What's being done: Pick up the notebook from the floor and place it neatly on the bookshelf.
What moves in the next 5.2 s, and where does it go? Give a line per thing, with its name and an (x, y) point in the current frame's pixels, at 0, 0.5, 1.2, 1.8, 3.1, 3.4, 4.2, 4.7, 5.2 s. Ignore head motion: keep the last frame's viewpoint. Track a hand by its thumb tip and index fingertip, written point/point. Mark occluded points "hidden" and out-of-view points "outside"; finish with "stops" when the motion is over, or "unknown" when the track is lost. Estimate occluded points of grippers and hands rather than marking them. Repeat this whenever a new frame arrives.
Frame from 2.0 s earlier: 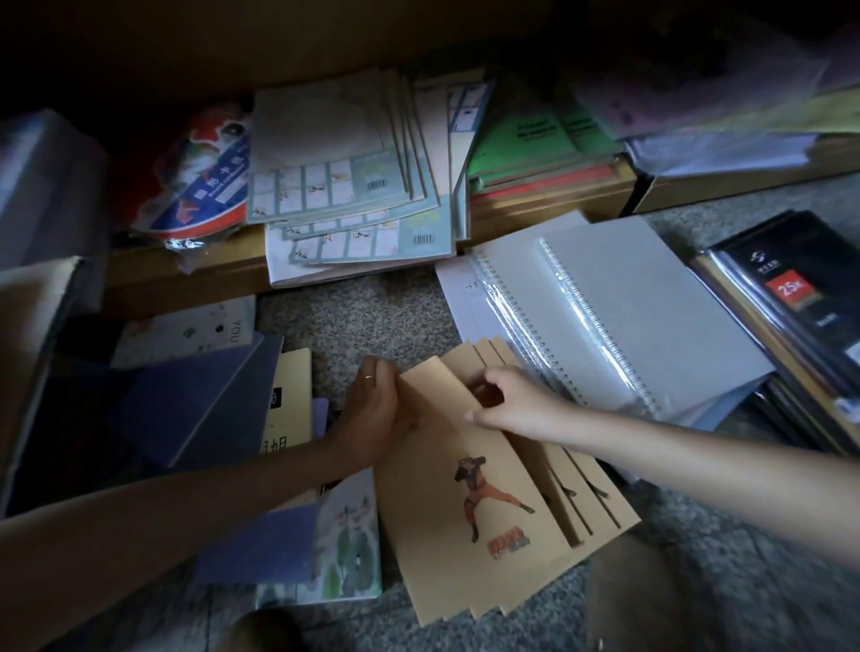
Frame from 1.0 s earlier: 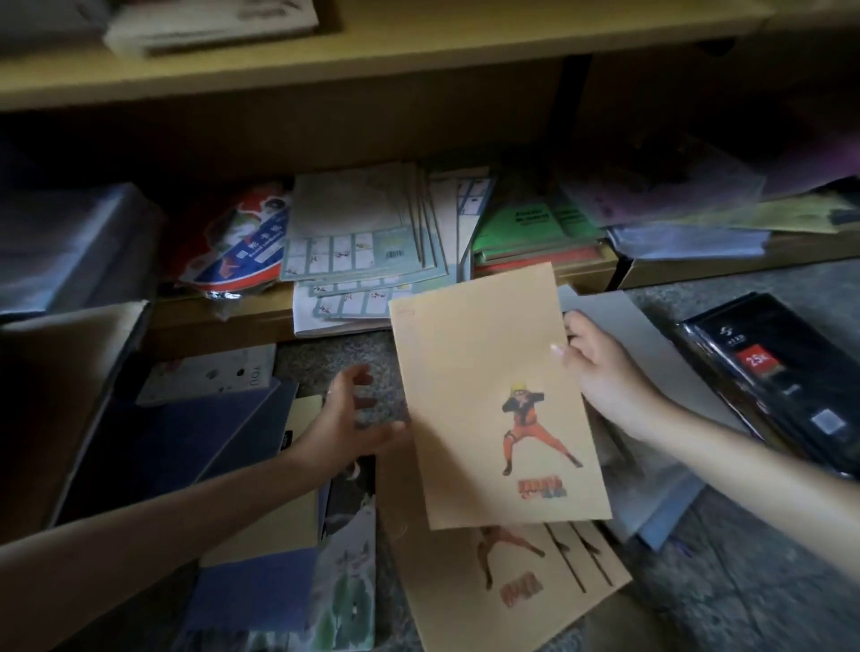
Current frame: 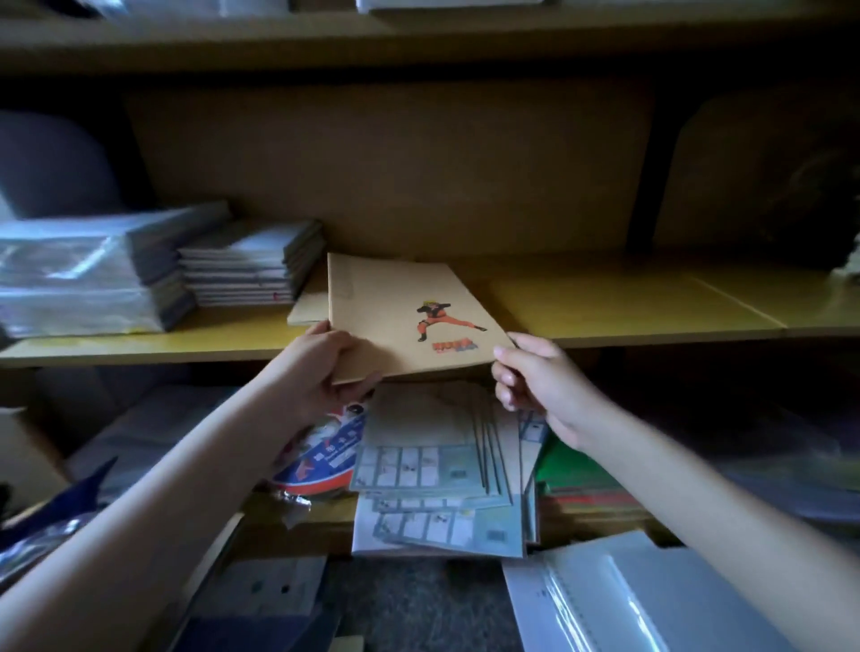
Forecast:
tan notebook with orange Naruto figure: (407, 319) (372, 288) (363, 283) (369, 293) (369, 293) (369, 293) (369, 293) hidden hidden
tan notebook with orange Naruto figure: outside outside outside outside outside outside (603, 354) (388, 300) (368, 291)
left hand: (360, 338)/(368, 327) (354, 327)/(346, 294) (418, 342)/(407, 302) (443, 424)/(428, 360) outside (515, 634)/outside (514, 379)/(451, 352) (344, 341)/(351, 322) (339, 346)/(314, 294)
right hand: (494, 353)/(482, 341) (427, 334)/(426, 310) (425, 307)/(421, 303) (497, 416)/(473, 420) outside outside (650, 449)/(669, 445) (476, 318)/(482, 295) (436, 341)/(424, 310)

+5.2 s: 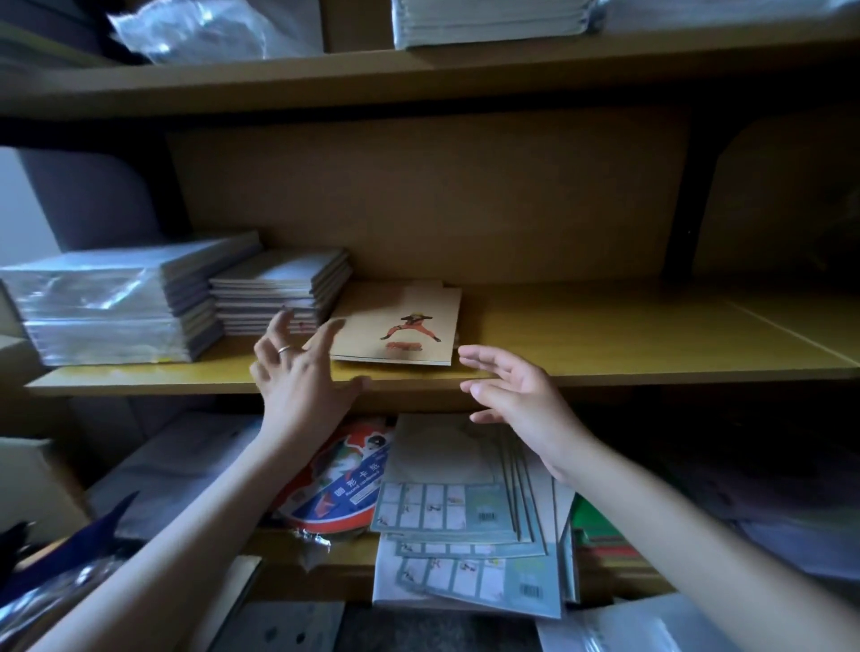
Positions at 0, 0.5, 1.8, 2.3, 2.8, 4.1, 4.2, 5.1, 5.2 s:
tan notebook with orange Naruto figure: (396, 323) (390, 315) hidden hidden (411, 359) hidden hidden hidden hidden
tan notebook with orange Naruto figure: hidden hidden outside outside outside (399, 325) (399, 323) (380, 314) (379, 311)
left hand: (365, 379)/(341, 325) (406, 334)/(401, 309) outside outside (508, 554)/(505, 556) (365, 348)/(336, 326) (374, 359)/(332, 328) (442, 388)/(438, 338) (440, 379)/(436, 334)
right hand: (469, 378)/(456, 344) (469, 404)/(451, 391) outside outside outside (475, 374)/(485, 328) (480, 379)/(474, 334) (491, 392)/(459, 364) (492, 403)/(459, 381)

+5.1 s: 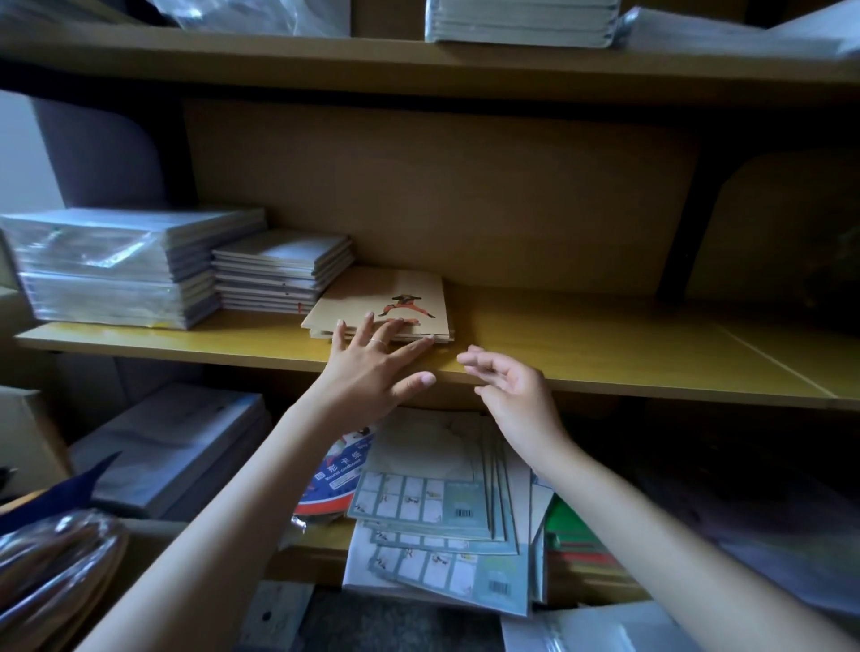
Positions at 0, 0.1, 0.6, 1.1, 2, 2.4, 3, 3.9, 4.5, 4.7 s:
tan notebook with pink-haired anime figure: hidden hidden hidden outside outside (546, 584) (419, 299) (392, 284) stops
left hand: (435, 377)/(435, 330) (434, 369)/(433, 326) (450, 401)/(448, 362) outside (447, 581)/(447, 591) (443, 517)/(398, 459) (400, 361)/(372, 319) (363, 322)/(352, 299) (357, 313)/(351, 291) (349, 318)/(335, 294)
right hand: (482, 388)/(454, 356) (482, 398)/(453, 373) (552, 607)/(503, 612) outside outside (663, 650)/(641, 618) (474, 339)/(472, 332) (424, 321)/(450, 311) (435, 321)/(444, 311) (437, 324)/(440, 309)

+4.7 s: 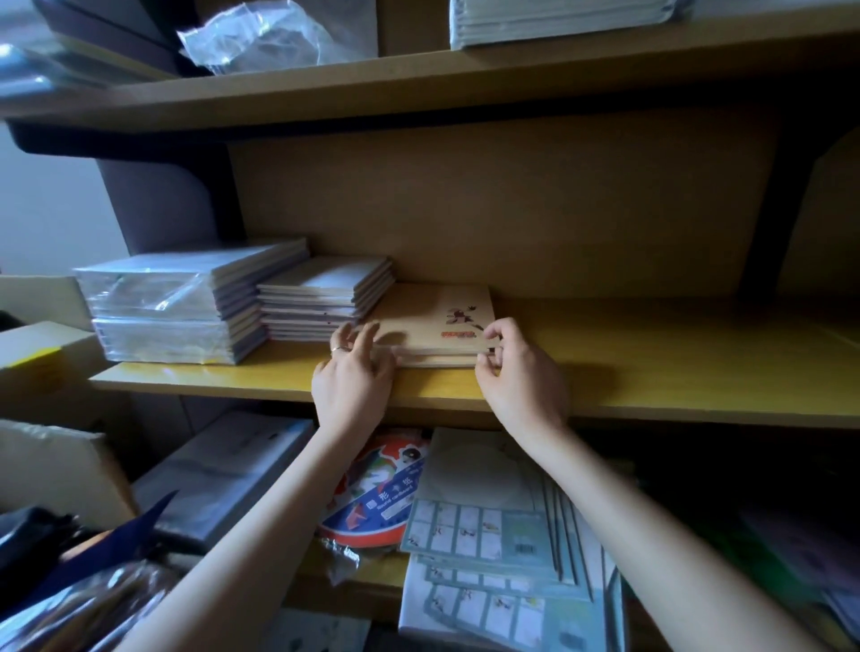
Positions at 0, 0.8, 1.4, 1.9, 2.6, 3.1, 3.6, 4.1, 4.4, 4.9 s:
tan notebook with pink-haired anime figure: (430, 317) hidden hidden hidden hidden (437, 334) stops
small white patterned notebook: outside outside outside outside outside (490, 416) (435, 324) (429, 302) stops
left hand: (390, 345)/(375, 320) outside outside outside outside (446, 403)/(450, 413) (396, 332)/(386, 317) (444, 348)/(435, 303) (441, 339)/(433, 314) (437, 343)/(429, 315)
right hand: (484, 348)/(486, 331) outside outside outside outside (590, 554)/(545, 496) (487, 326)/(477, 336) (485, 339)/(471, 321) (461, 359)/(450, 323) (468, 353)/(449, 320)

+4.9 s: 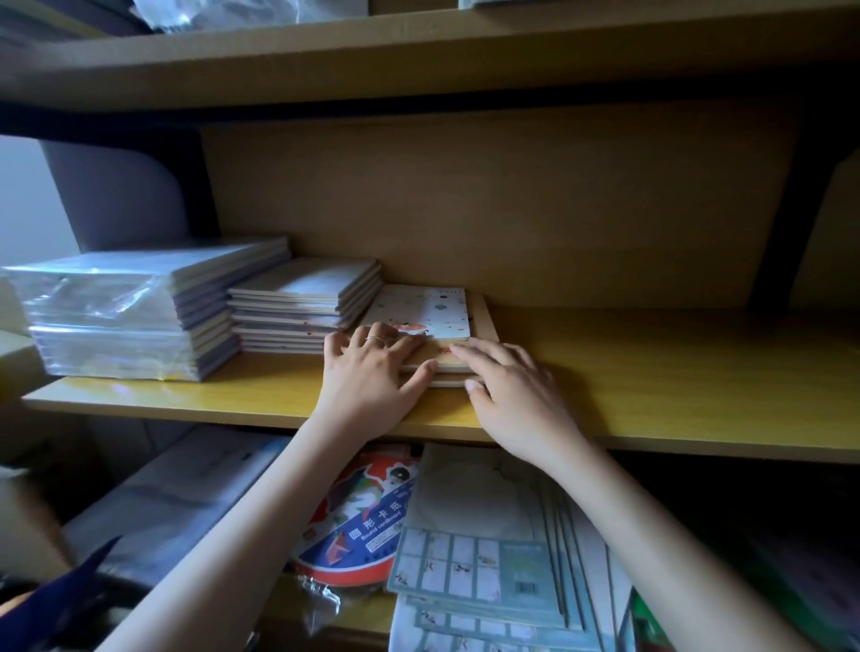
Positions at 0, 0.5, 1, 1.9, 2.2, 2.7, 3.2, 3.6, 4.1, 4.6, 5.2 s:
purple notebook: outside outside outside outside outside outside (546, 622) (481, 358) (453, 326) (435, 321) (418, 315)
left hand: (434, 362)/(424, 328) (412, 426)/(395, 375) outside outside outside outside (477, 497)/(455, 522) (429, 373)/(403, 329) (456, 387)/(453, 340) (446, 366)/(419, 325) (444, 367)/(421, 331)
right hand: (467, 373)/(447, 334) (483, 462)/(451, 442) outside outside outside outside outside (554, 412)/(532, 390) (504, 363)/(500, 338) (501, 375)/(481, 341) (467, 382)/(459, 332)

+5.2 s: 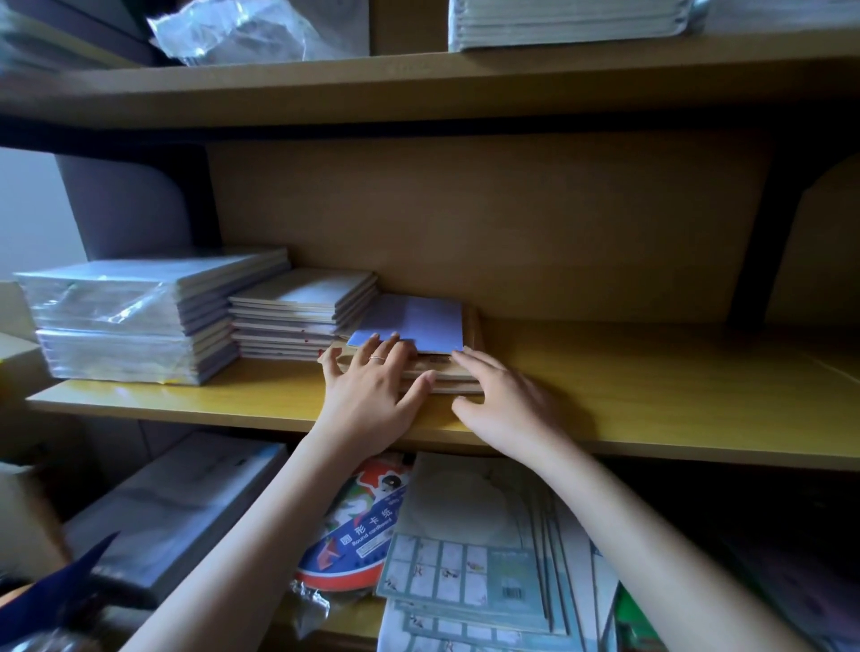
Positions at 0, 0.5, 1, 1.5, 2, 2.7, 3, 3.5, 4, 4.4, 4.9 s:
gray-blue dotted notebook: outside outside outside outside outside outside outside outside (594, 460) (420, 369) (412, 335)
left hand: (433, 373)/(412, 339) (444, 364)/(418, 341) (439, 626)/(412, 559) outside outside outside outside outside (474, 421)/(473, 396) (394, 371)/(389, 363) (385, 376)/(382, 344)
right hand: (455, 388)/(449, 341) (457, 384)/(455, 346) (471, 578)/(453, 589) outside outside outside outside outside (607, 509)/(634, 440) (480, 380)/(492, 361) (460, 361)/(464, 344)

